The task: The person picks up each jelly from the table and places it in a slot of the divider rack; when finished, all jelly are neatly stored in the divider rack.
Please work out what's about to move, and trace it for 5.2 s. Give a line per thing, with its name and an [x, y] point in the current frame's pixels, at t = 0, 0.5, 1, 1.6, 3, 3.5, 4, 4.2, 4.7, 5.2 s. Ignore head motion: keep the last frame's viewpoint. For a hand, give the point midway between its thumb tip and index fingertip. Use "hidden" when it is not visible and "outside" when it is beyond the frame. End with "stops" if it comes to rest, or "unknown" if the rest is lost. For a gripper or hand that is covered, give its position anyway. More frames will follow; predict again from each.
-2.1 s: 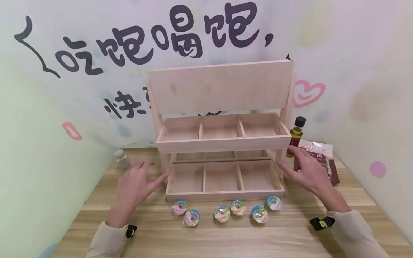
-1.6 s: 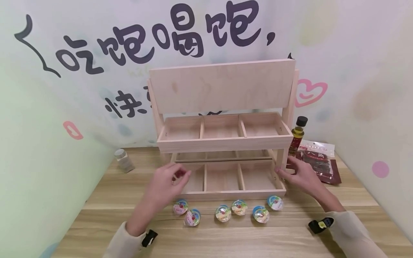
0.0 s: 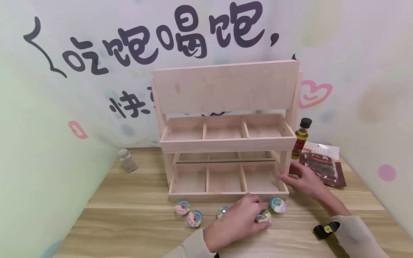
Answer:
orange jelly cup: [263, 217] [264, 219] [261, 201] [257, 175] [252, 180] stops
left hand: [268, 218] [270, 220] [269, 200] [262, 177] [255, 182] [255, 181] [256, 184] [266, 185] [279, 204] [283, 211]

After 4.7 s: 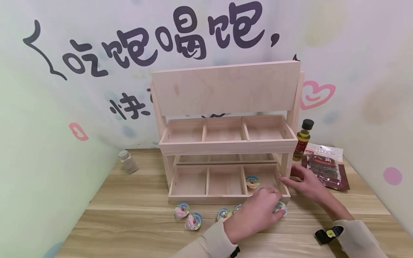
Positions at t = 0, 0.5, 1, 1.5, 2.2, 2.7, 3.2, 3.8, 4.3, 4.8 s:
white jelly cup: [281, 209] [283, 212] [285, 215] [283, 216] [273, 191] [266, 174] [267, 179] [265, 183] stops
left hand: [280, 208] [284, 215] [287, 220] [286, 220] [276, 193] [268, 176] [270, 180] [267, 185] stops

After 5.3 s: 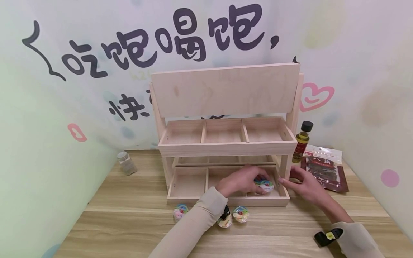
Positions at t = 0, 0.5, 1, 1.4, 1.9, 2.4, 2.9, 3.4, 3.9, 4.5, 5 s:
yellow jelly cup: [225, 220] [225, 220] [225, 220] [225, 220] [225, 220] [224, 218] [225, 218] [226, 217] [226, 204] [234, 188] [234, 180]
pink jelly cup: hidden hidden hidden [191, 223] [186, 230] [189, 233] stops
left hand: [266, 186] [267, 182] [251, 182] [239, 194] [228, 210] [228, 220] [230, 221] [230, 219] [230, 205] [238, 190] [238, 183]

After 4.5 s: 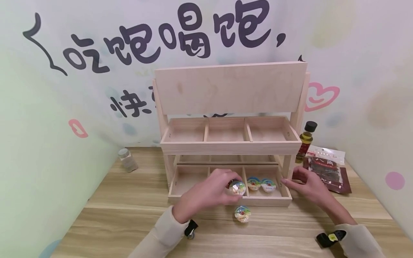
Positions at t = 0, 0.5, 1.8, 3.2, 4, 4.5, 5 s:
yellow jelly cup: [237, 188] [236, 179] [237, 184] stops
yellow jelly cup: [243, 214] [243, 214] [243, 214] [243, 214] [242, 213] [243, 213] [234, 192]
left hand: [241, 190] [240, 182] [241, 185] [246, 207] [245, 218] [246, 216] [238, 194]

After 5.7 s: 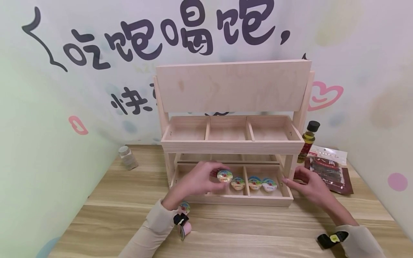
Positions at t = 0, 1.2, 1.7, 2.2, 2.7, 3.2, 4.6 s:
left hand: [228, 178] [226, 185] [226, 185] [227, 185] [229, 170] [221, 181] [184, 210]

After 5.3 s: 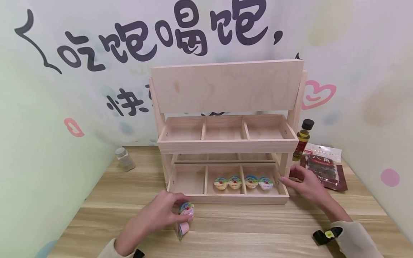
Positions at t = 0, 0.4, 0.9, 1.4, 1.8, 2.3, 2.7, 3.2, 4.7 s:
pink jelly cup: [187, 210] [187, 210] [191, 204] [194, 181] [198, 180] [198, 184] stops
left hand: [191, 211] [193, 212] [195, 205] [198, 182] [201, 181] [201, 185] [202, 185] [200, 186] [189, 188]

